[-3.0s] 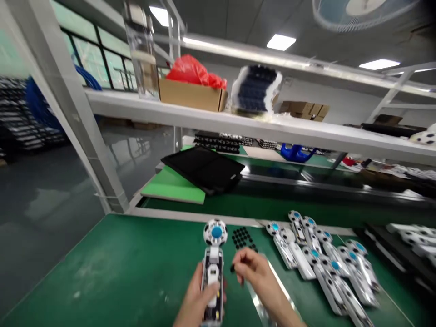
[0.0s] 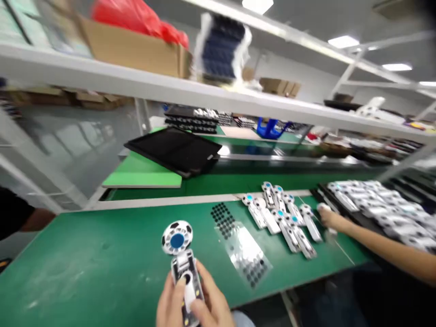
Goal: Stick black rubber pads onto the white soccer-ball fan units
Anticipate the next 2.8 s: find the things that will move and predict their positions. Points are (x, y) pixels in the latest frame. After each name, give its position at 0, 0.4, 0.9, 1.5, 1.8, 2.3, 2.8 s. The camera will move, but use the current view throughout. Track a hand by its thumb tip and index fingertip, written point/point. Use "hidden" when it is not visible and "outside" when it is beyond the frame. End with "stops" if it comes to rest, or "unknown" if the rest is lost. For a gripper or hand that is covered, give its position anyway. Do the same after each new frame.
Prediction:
white soccer-ball fan unit: (184, 272) (239, 252) (248, 240) (241, 241) (232, 241) (230, 240) (231, 237)
round black rubber pad: (186, 280) (242, 259) (252, 249) (239, 246) (234, 244) (230, 245) (232, 241)
left hand: (191, 274)/(194, 264) (241, 261)/(230, 244) (249, 251)/(234, 236) (243, 252)/(229, 236) (232, 245)/(225, 236) (234, 239)/(225, 232) (235, 242)/(223, 227)

